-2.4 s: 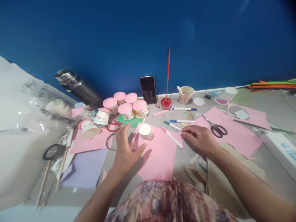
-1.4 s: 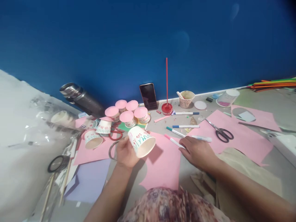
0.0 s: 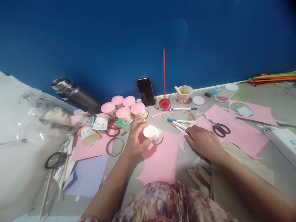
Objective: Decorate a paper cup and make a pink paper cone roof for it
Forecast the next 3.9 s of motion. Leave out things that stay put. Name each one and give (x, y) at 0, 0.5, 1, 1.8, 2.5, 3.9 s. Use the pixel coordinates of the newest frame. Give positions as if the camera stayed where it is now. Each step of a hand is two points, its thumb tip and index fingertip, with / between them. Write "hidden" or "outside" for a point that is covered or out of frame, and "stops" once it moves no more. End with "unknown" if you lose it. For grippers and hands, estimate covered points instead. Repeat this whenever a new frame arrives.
left hand: (150, 137)/(150, 126) (143, 133)/(142, 120) (130, 132)/(132, 132) (125, 136)/(128, 136) (130, 137)/(133, 139) (148, 146)/(146, 158)
right hand: (187, 135)/(189, 135) (186, 135)/(187, 136) (187, 135)/(187, 137) (185, 134)/(187, 137) (186, 133)/(187, 136) (201, 122)/(200, 125)

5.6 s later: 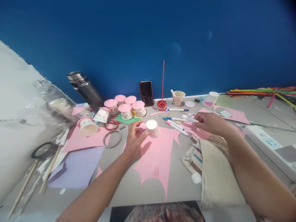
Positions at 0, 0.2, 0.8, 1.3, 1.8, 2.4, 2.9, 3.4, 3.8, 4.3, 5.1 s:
decorated white paper cup: (152, 128) (152, 128) (152, 128) (152, 128) (152, 128) (153, 138) (204, 99) (208, 111) stops
pink paper sheet with circular cutouts: (154, 155) (154, 155) (154, 155) (154, 155) (153, 150) (145, 155) (144, 163) (146, 163) (154, 165) (158, 169) (160, 171)
small white and blue glue bottle: (190, 119) (185, 116) (182, 128) (187, 119) (189, 118) (191, 117) stops
left hand: (146, 132)/(142, 123) (144, 130)/(141, 121) (133, 146)/(134, 150) (126, 167)/(126, 151) (168, 194)/(163, 166) (158, 179)/(157, 162) (143, 179)/(151, 172) (150, 202)/(163, 167) (164, 204)/(172, 162) (164, 220)/(176, 172) (163, 194)/(169, 163)
right hand: (193, 124)/(198, 125) (189, 120)/(190, 124) (185, 128)/(185, 129) (192, 121)/(193, 123) (193, 118)/(194, 115) (153, 144)/(149, 130) (201, 98)/(205, 95) (205, 110)/(214, 100) (181, 118)/(182, 121) (184, 122)/(184, 125) (183, 120)/(182, 122)

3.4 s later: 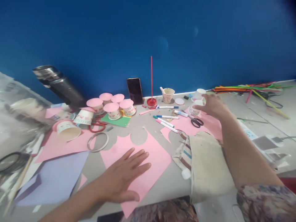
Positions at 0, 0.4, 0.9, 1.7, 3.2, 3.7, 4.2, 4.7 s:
pink paper sheet with circular cutouts: (136, 163) (144, 165) (147, 168) (150, 169) stops
white marker with pink end: (167, 126) (167, 126) (167, 126) (167, 126) (163, 125) (164, 126) (162, 135) hidden
pink marker cap: (159, 121) (159, 121) (159, 121) (159, 121) (158, 122) (159, 123) (156, 137) hidden
left hand: (141, 205)/(154, 168) (156, 204)/(163, 161) (155, 221)/(167, 170) (155, 193)/(160, 162) (154, 187)/(161, 160) (144, 156)/(148, 141) (157, 138)/(152, 142) (150, 130)/(147, 136)
right hand: (194, 106)/(202, 96) (171, 115)/(172, 119) (175, 120)/(175, 122) (174, 117)/(173, 119) (169, 128)/(174, 127) (174, 129)/(172, 128) (166, 134)/(167, 136) unknown

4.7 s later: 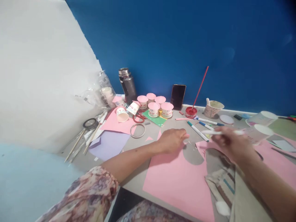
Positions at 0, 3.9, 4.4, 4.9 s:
metal bangle ring: (137, 131) (166, 145) stops
left hand: (187, 136)/(181, 141) (160, 151)/(166, 156) (161, 154)/(163, 161) (163, 158)/(168, 162)

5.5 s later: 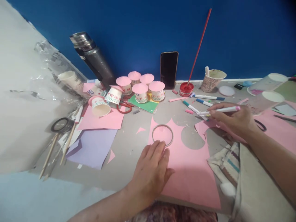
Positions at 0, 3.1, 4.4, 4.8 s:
white marker with pink end: (219, 111) (191, 116) (184, 113) (181, 115)
right hand: (210, 113)/(210, 112) (184, 117)/(183, 120) (177, 115)/(176, 117) (173, 116)/(173, 119)

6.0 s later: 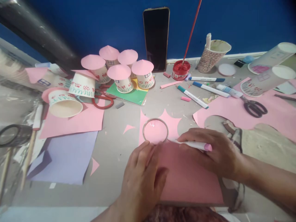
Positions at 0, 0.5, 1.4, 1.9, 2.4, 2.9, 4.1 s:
white marker with pink end: (191, 144) (181, 163) (219, 138) (131, 131) (162, 100) (144, 126) (128, 119)
left hand: (159, 164)/(161, 146) (152, 166)/(150, 138) (161, 165)/(159, 146) (165, 170)/(159, 146) (172, 173)/(171, 158) (179, 168)/(176, 150) (180, 167)/(170, 146)
right hand: (183, 144)/(178, 144) (176, 164)/(170, 163) (201, 137)/(196, 140) (121, 138)/(145, 137) (148, 102)/(158, 109) (131, 132)/(150, 132) (124, 122)/(139, 121)

